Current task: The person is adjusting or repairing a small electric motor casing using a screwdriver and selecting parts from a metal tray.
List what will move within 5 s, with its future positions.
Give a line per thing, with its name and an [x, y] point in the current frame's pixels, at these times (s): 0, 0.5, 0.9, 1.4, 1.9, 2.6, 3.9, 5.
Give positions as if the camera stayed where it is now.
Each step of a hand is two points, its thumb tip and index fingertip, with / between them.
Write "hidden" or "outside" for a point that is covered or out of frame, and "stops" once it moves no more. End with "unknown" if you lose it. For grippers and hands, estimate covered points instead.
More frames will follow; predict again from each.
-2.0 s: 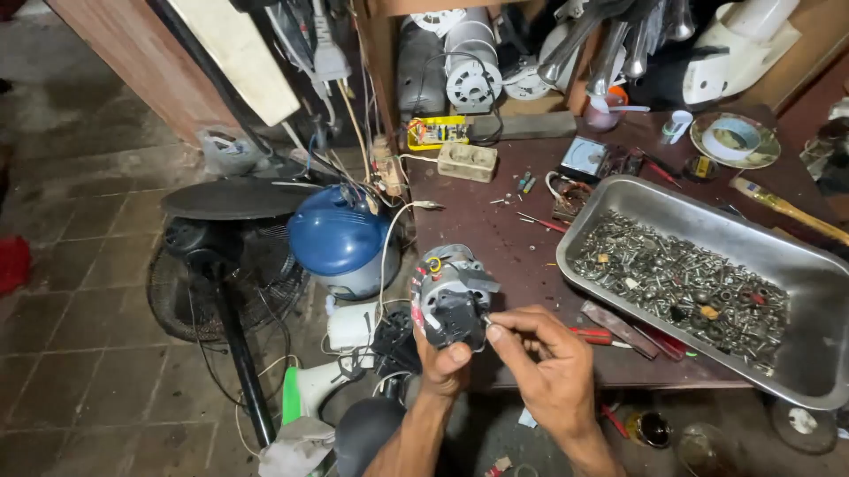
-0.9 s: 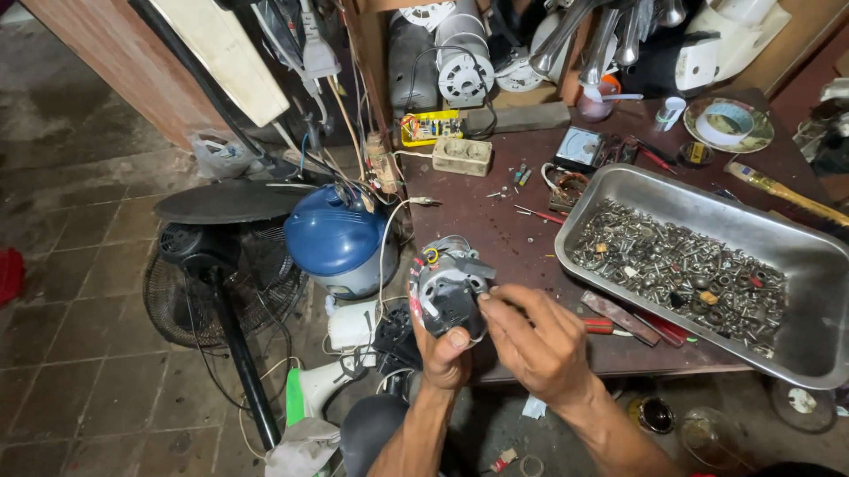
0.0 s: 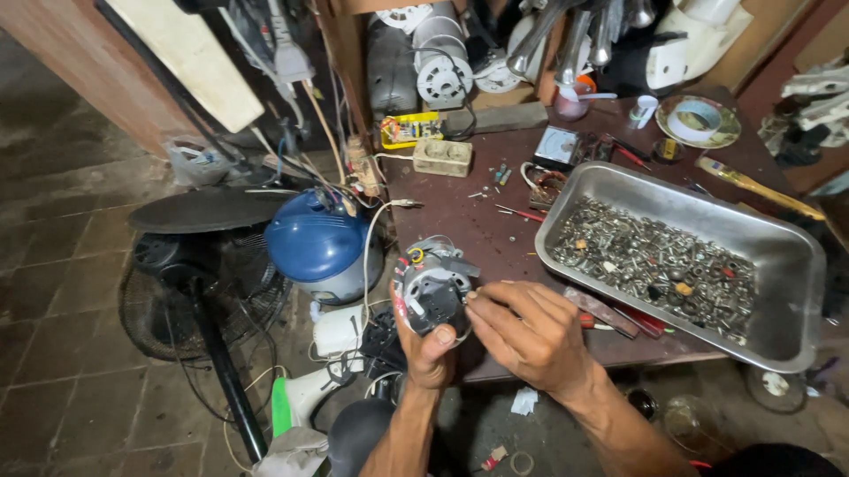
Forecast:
small electric fan motor: [432, 290] [438, 289] [414, 282] [387, 290] [405, 288] [406, 288] [413, 288] [417, 293]
long red-handled screwdriver: [639, 319] [639, 319] [639, 319] [639, 319] [639, 319] [611, 318] [508, 365] [508, 371]
left hand: [449, 331]/[416, 266] [453, 317]/[421, 266] [428, 312]/[402, 259] [398, 320]/[370, 266] [416, 317]/[388, 261] [418, 318]/[389, 259] [437, 327]/[377, 269] [454, 339]/[388, 264]
right hand: [471, 306]/[473, 307] [477, 304]/[475, 301] [591, 260]/[591, 256] [779, 247]/[834, 263] [650, 357]/[674, 350] [606, 326]/[628, 318] [515, 392]/[507, 350] [510, 386]/[497, 351]

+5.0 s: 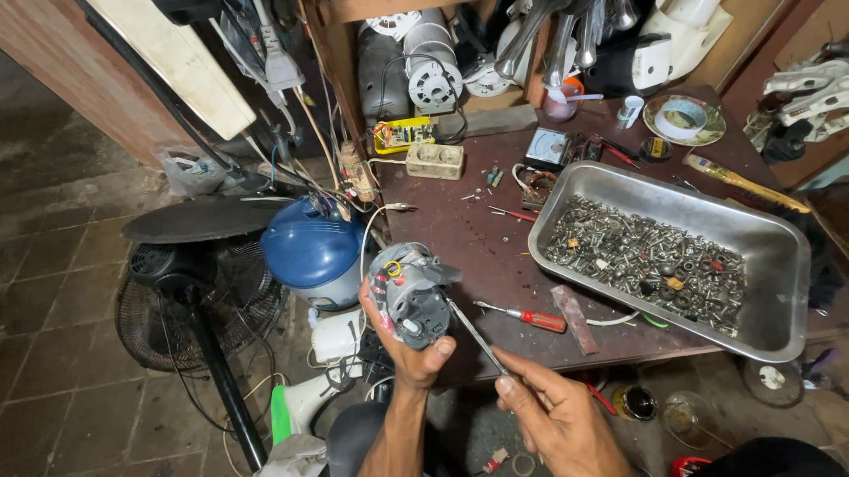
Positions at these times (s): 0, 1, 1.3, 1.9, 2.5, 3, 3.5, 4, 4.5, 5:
small electric fan motor: [410, 294] [416, 304] [419, 303] [417, 298] [415, 305] [417, 305] [421, 305] [418, 306] stops
long red-handled screwdriver: [501, 368] [519, 384] [519, 382] [512, 383] [510, 389] [518, 384] [519, 385] [514, 389] [511, 390] [507, 393]
left hand: [447, 338]/[381, 266] [459, 350]/[384, 272] [460, 349]/[388, 268] [450, 351]/[385, 264] [454, 353]/[382, 271] [458, 354]/[387, 271] [461, 355]/[391, 271] [455, 358]/[386, 272] [453, 362]/[385, 271] [452, 367]/[388, 275]
right hand: [504, 385]/[491, 350] [527, 371]/[503, 369] [528, 368]/[502, 391] [504, 395]/[510, 381] [500, 406]/[510, 398] [526, 375]/[499, 396] [525, 376]/[490, 381] [506, 406]/[505, 399] [511, 401]/[517, 410] [513, 397]/[497, 415]

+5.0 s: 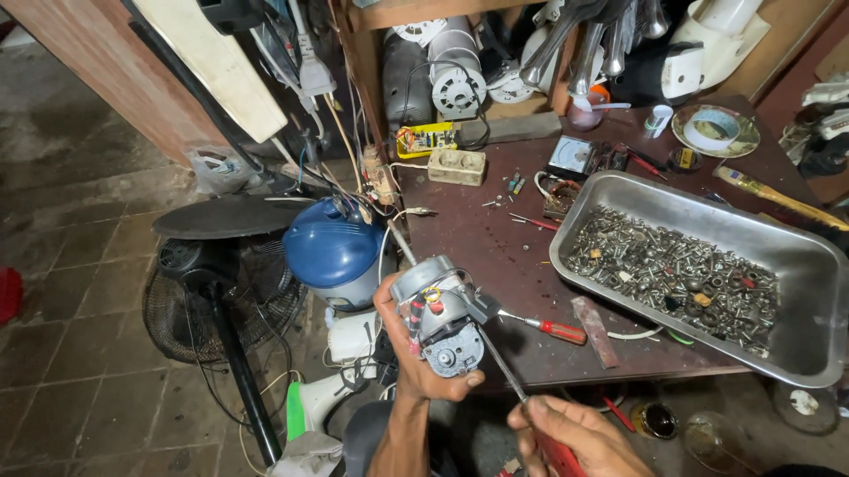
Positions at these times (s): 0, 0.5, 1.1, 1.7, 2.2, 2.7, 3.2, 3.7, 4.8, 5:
small electric fan motor: [438, 313] [446, 310] [459, 310] [433, 294] [405, 274] [405, 276] [404, 275] [405, 276] [422, 272] [420, 272]
long red-handled screwdriver: [524, 400] [529, 392] [531, 397] [539, 345] [545, 299] [555, 308] stops
left hand: [474, 370]/[411, 276] [482, 364]/[416, 273] [492, 363]/[426, 276] [472, 354]/[405, 269] [388, 305]/[395, 256] [366, 296]/[383, 245] [367, 299]/[383, 249] [367, 295]/[383, 251] [401, 297]/[390, 254] [395, 299]/[394, 253]
right hand: [531, 404]/[513, 421] [529, 400]/[526, 385] [532, 384]/[530, 417] [552, 352]/[546, 354] [544, 325]/[545, 308] [724, 280]/[722, 291] [694, 285]/[693, 281] [696, 285]/[705, 284] [717, 272]/[704, 263] [717, 252]/[707, 244]

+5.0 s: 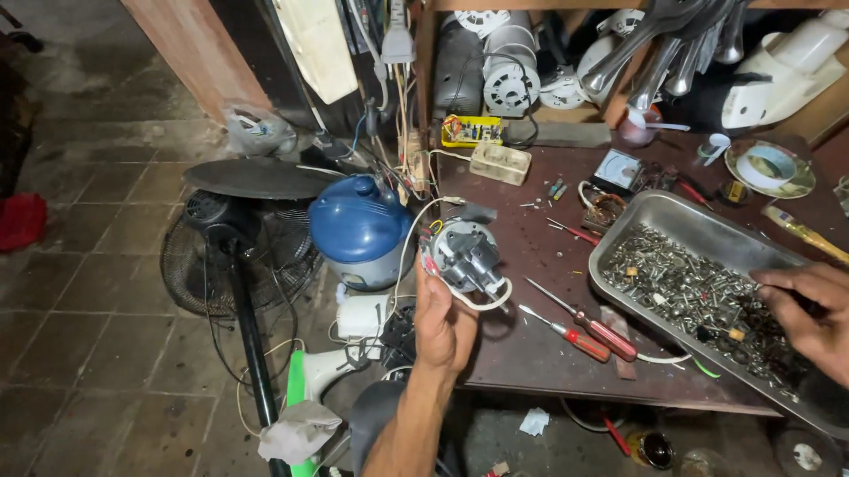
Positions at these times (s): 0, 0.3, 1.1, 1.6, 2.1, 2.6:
small electric fan motor: [463, 256] [470, 257] [438, 252] stops
left hand: [436, 277]/[438, 234] [450, 291]/[435, 233] [412, 273]/[418, 234] [406, 268]/[414, 231] [413, 272]/[411, 238] [413, 268]/[410, 228]
right hand: [762, 287]/[753, 277] [636, 366]/[625, 349] [549, 331]/[537, 317] [545, 340]/[527, 318] [579, 342]/[564, 330] [550, 339]/[524, 314]

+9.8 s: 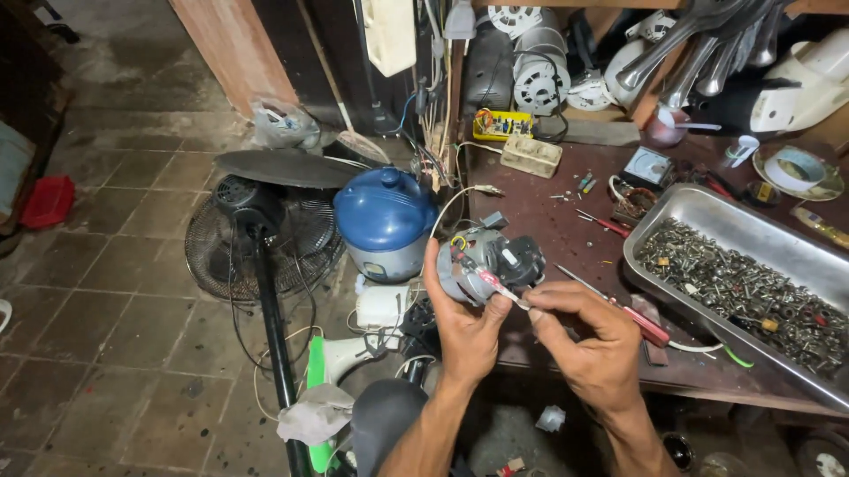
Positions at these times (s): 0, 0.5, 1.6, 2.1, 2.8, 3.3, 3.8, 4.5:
small electric fan motor: [487, 265] [481, 275] [486, 275] [490, 276] [498, 279] [506, 283] [511, 282] [489, 284]
small metal cable clamp: [525, 306] [520, 312] [523, 308] [528, 315] [537, 319] [541, 325] [535, 313] [504, 309]
left hand: [503, 297]/[436, 243] [501, 308]/[427, 254] [508, 309]/[434, 254] [510, 313]/[440, 252] [530, 323]/[453, 248] [533, 327]/[460, 250] [527, 312]/[472, 253] [479, 295]/[451, 270]
right hand: [535, 312]/[531, 303] [526, 319]/[527, 312] [530, 318]/[531, 307] [529, 322]/[532, 310] [542, 318]/[538, 316] [550, 325]/[543, 325] [565, 312]/[546, 306] [523, 328]/[511, 314]

